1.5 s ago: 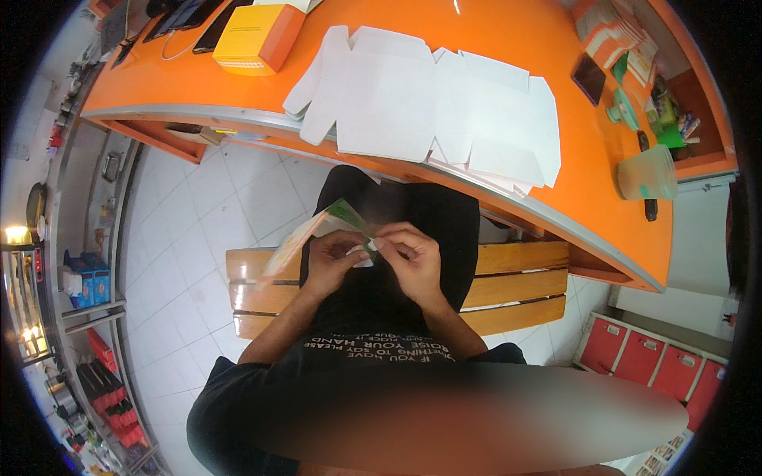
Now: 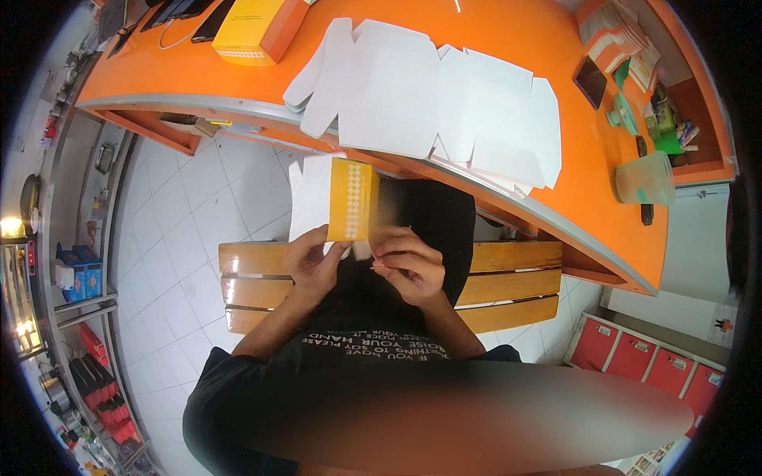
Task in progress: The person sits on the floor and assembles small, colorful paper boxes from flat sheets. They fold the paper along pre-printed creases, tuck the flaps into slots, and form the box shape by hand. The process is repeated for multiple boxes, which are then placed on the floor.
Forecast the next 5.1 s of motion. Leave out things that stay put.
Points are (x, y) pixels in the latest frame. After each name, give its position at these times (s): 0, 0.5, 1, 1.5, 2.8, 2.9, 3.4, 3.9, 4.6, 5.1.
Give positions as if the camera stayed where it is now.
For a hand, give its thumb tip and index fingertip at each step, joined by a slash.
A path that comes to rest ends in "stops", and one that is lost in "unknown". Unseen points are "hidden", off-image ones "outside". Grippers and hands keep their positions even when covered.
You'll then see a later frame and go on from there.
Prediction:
yellow, orange and green paper box: (345, 205) (326, 216) (333, 227) (337, 222) (362, 218) (364, 216) (348, 222) (348, 217) (352, 256) (378, 241)
left hand: (346, 240)/(346, 230) (358, 253)/(358, 239) (360, 249)/(363, 233) (360, 250)/(365, 227) (363, 250)/(370, 243) (363, 247)/(368, 240) (371, 257)/(370, 227) (371, 249)/(372, 228) (361, 225)/(377, 232) (347, 239)/(370, 224)
right hand: (375, 265)/(378, 258) (365, 251)/(370, 245) (374, 253)/(376, 243) (369, 254)/(370, 244) (366, 279)/(406, 215) (363, 265)/(396, 220) (370, 252)/(381, 232) (376, 236)/(377, 233) (372, 259)/(384, 213) (381, 233)/(395, 214)

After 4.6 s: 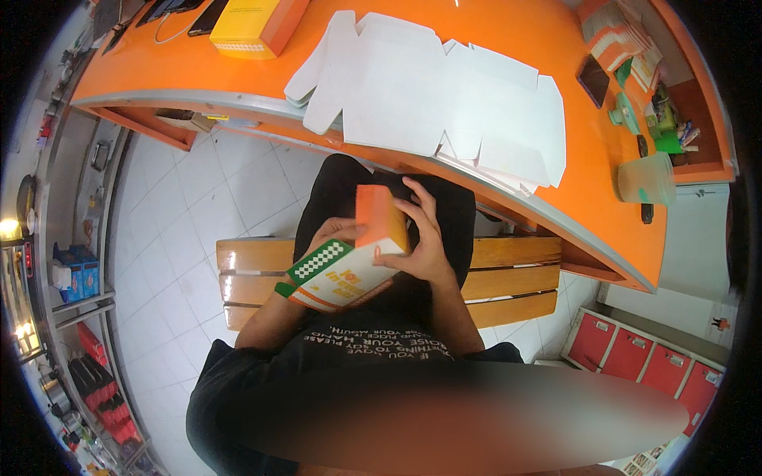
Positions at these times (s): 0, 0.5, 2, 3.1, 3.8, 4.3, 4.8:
yellow, orange and green paper box: (354, 253) (379, 239) (341, 189) (327, 218) (331, 207) (368, 215) (365, 198)
left hand: (362, 222)/(379, 229) (348, 236)/(371, 221) (334, 212)/(333, 193) (362, 236)/(364, 226) (356, 231)/(362, 213) (328, 209)/(354, 197) (346, 227)/(358, 216)
right hand: (374, 256)/(386, 210) (382, 230)/(398, 211) (374, 239)/(382, 210) (376, 239)/(377, 227) (378, 238)/(377, 229) (383, 237)/(395, 222) (377, 246)/(381, 240)

